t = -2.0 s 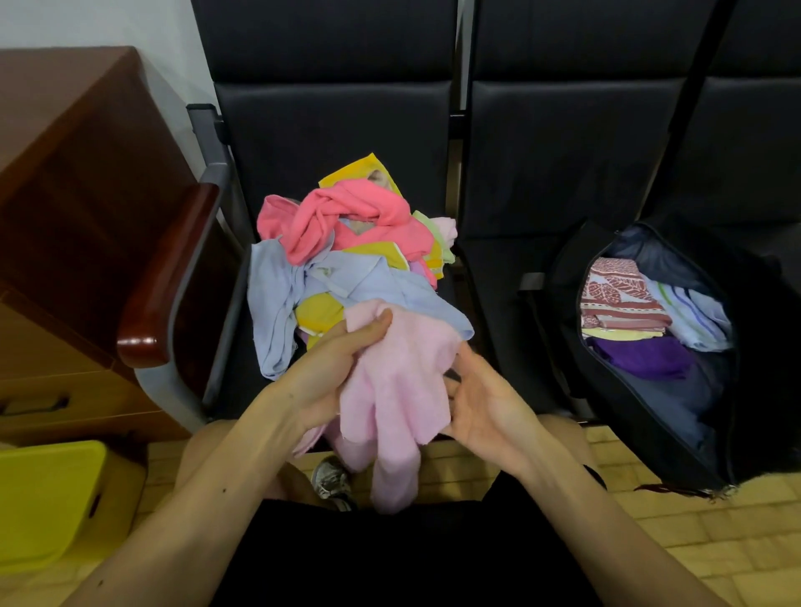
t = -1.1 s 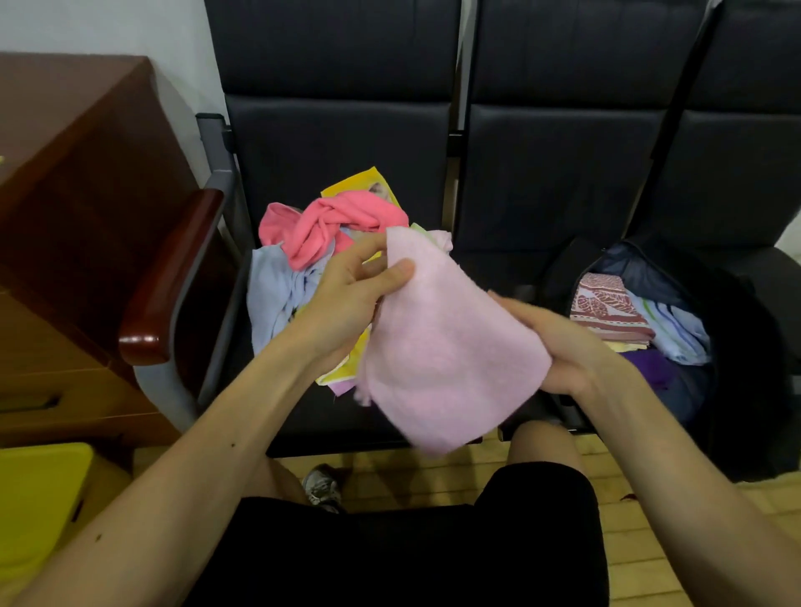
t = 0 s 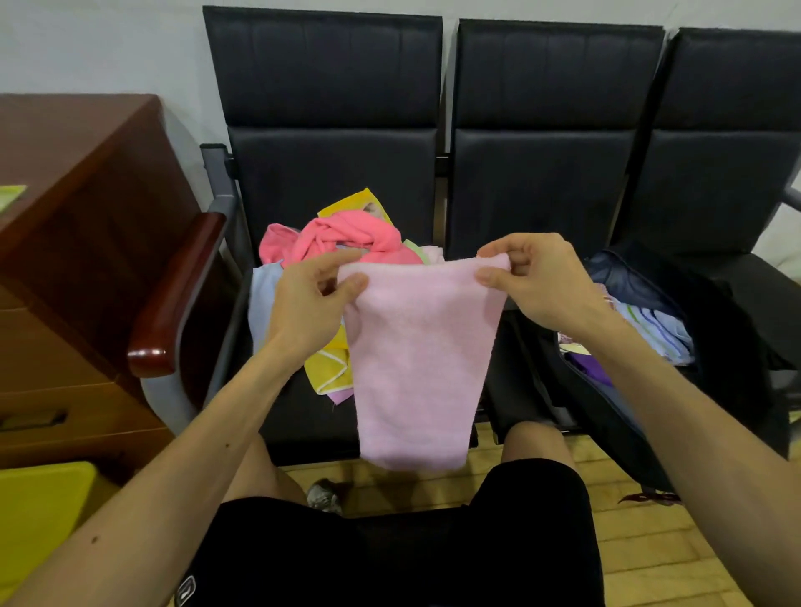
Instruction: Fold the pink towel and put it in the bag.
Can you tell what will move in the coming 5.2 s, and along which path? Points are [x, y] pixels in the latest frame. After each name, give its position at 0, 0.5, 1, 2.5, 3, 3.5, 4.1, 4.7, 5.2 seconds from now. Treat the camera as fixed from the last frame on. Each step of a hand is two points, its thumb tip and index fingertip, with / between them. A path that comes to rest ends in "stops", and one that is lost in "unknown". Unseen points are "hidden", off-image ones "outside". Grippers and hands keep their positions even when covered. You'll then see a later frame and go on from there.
light pink towel: [419, 357] [423, 337] [416, 364] [419, 431] [415, 382] [449, 337] [572, 382] [670, 327] [657, 328]
left hand: [363, 277]/[360, 248] [369, 288]/[367, 276] [383, 299]/[377, 304] [372, 395]/[392, 400] [378, 356]/[380, 344] [403, 310]/[398, 289] [570, 338]/[558, 286] [649, 335]/[611, 282] [645, 335]/[613, 293]
right hand: [477, 268]/[477, 251] [489, 271]/[489, 267] [498, 322]/[469, 338] [446, 382]/[440, 375] [453, 364]/[458, 329] [499, 311]/[500, 303] [598, 394]/[590, 380] [697, 313]/[698, 305] [680, 309]/[687, 296]

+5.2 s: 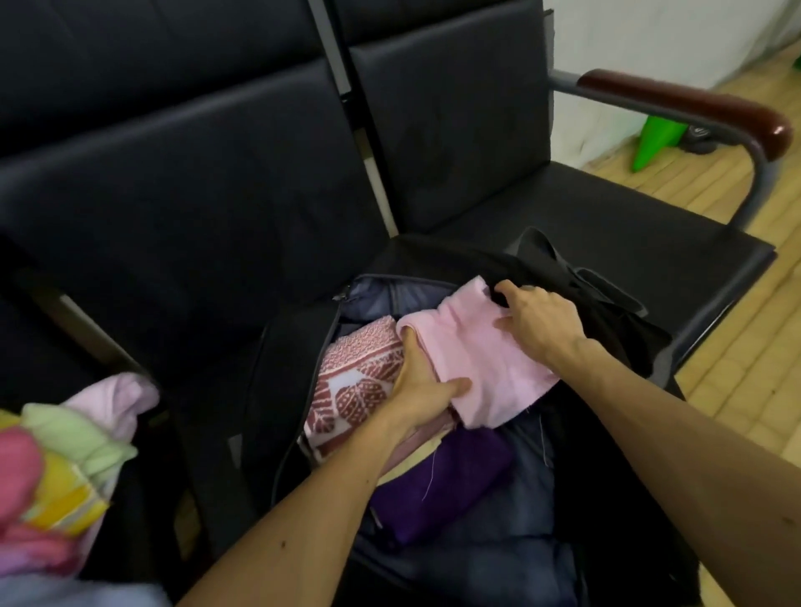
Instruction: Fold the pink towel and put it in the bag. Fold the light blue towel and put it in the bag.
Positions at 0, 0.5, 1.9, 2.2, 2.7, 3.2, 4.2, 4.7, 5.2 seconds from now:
light pink towel: [482, 357] [469, 385] stops
light blue towel: [81, 593] [81, 593] outside outside hidden hidden hidden hidden outside
left hand: [470, 385]/[406, 325] [279, 440]/[265, 410] outside unknown
right hand: [498, 313]/[499, 286] [332, 395]/[350, 365] outside unknown

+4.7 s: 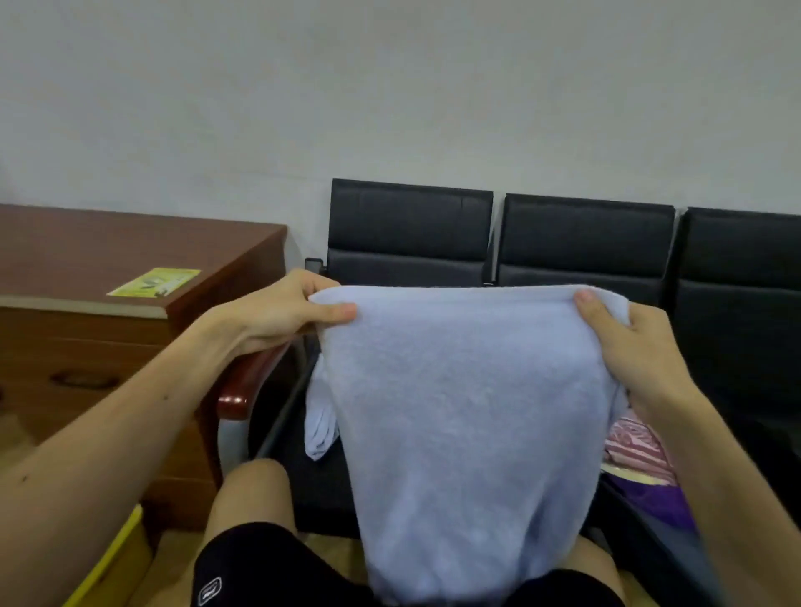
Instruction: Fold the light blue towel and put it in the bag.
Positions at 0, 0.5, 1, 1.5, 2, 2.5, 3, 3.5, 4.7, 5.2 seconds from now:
light blue towel: [469, 426] [431, 471] [411, 470] [417, 452] [422, 441] [417, 433] [414, 429] [427, 403] [427, 429] [449, 454]
left hand: [366, 315]/[365, 321] [352, 376]/[356, 379] [326, 400]/[329, 404] [350, 400]/[356, 407] [425, 406]/[438, 402] [427, 419]/[433, 395] [420, 372]/[435, 392] [396, 359]/[390, 379] [422, 357]/[426, 369] [392, 376]/[400, 385]
right hand: [578, 288]/[569, 305] [539, 396]/[533, 412] [516, 439]/[510, 446] [494, 430]/[494, 455] [440, 415]/[429, 420] [429, 415]/[417, 419] [439, 431]/[438, 412] [475, 359]/[461, 372] [427, 472]/[422, 470] [455, 386]/[438, 397]

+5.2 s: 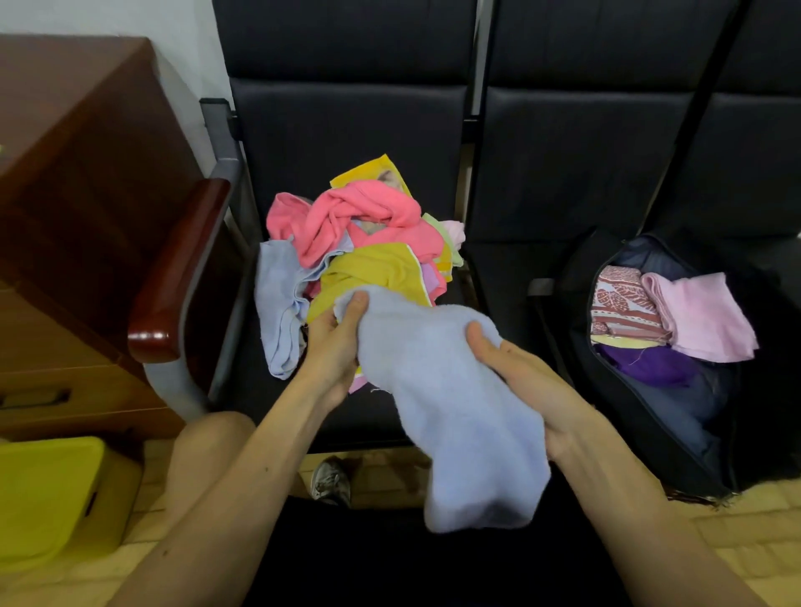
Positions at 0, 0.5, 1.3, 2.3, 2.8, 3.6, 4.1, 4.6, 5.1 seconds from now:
light blue towel: [457, 407] [479, 366] [445, 376] [452, 384] [430, 302] [436, 324] [437, 340] [459, 385] [460, 411]
left hand: [363, 295]/[376, 304] [395, 345]/[446, 382] [422, 352]/[439, 354] [416, 325]/[395, 294] [400, 209]/[396, 177] [396, 248]/[387, 236] [411, 266]/[411, 257] [432, 247]/[448, 253] [401, 281]/[407, 293]
right hand: [468, 330]/[440, 342] [521, 264]/[493, 284] [557, 283]/[486, 296] [487, 309]/[478, 320] [499, 238]/[508, 175] [521, 223]/[514, 219] [529, 276]/[528, 286] [489, 425]/[453, 402] [543, 425]/[479, 379]

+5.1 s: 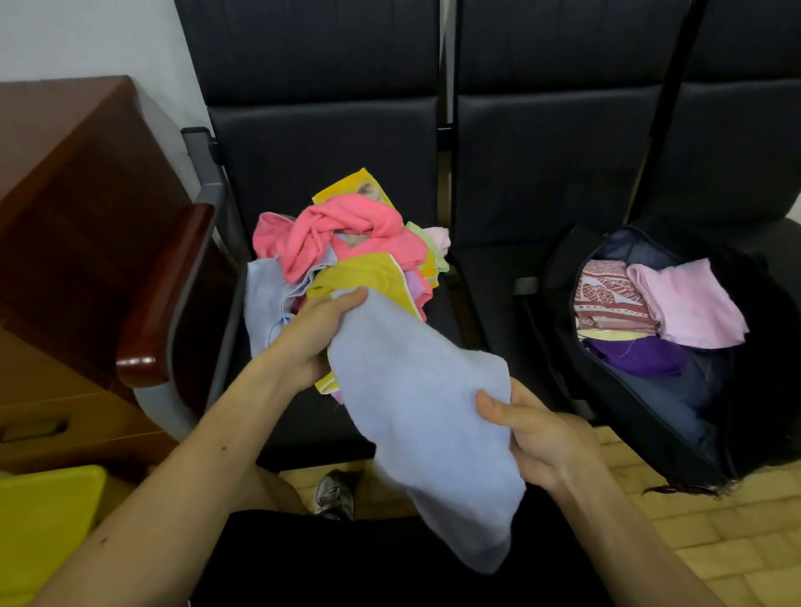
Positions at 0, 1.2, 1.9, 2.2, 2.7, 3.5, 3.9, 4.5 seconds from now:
light blue towel: [429, 413] [410, 394] [388, 277] [383, 282] [400, 285] [418, 362] [553, 361] [629, 293]
left hand: [371, 290]/[379, 301] [372, 365]/[374, 367] [341, 259]/[338, 230] [327, 223]/[323, 205] [337, 221]/[328, 191] [403, 325]/[378, 285] [552, 352]/[523, 305] [621, 302]/[588, 247]
right hand: [495, 421]/[442, 380] [443, 378]/[470, 350] [443, 239]/[442, 212] [443, 217]/[451, 203] [479, 191]/[475, 217] [456, 336]/[453, 327] [590, 341]/[590, 334] [650, 280]/[659, 270]

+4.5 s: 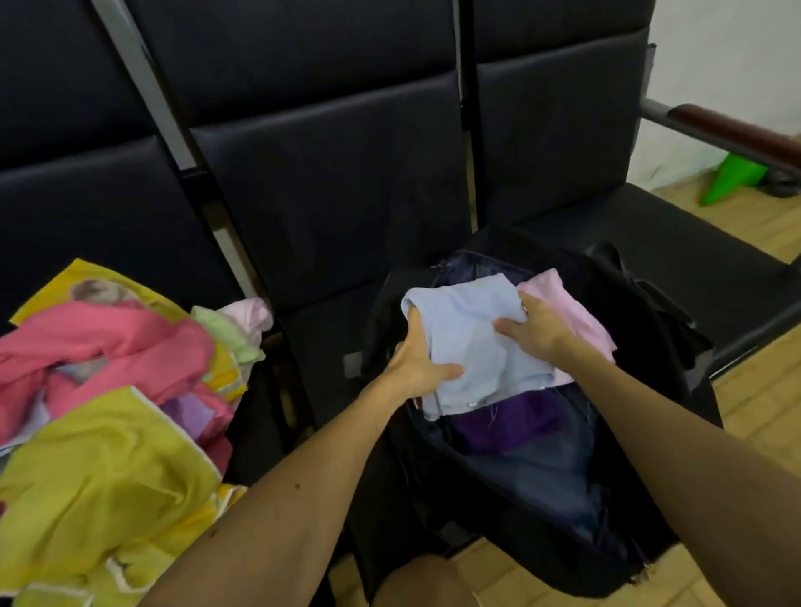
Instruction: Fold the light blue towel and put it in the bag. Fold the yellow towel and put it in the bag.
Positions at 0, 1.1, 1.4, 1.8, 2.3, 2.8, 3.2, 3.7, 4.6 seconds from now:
yellow towel with white trim: [100, 501] [100, 501] [75, 512] [79, 503] outside outside hidden hidden hidden
left hand: [462, 368]/[410, 297] outside [118, 601]/[135, 570] [137, 569]/[148, 554] outside unknown
right hand: [493, 320]/[504, 299] [191, 558]/[189, 551] [167, 571]/[165, 554] [160, 557]/[172, 549] outside unknown

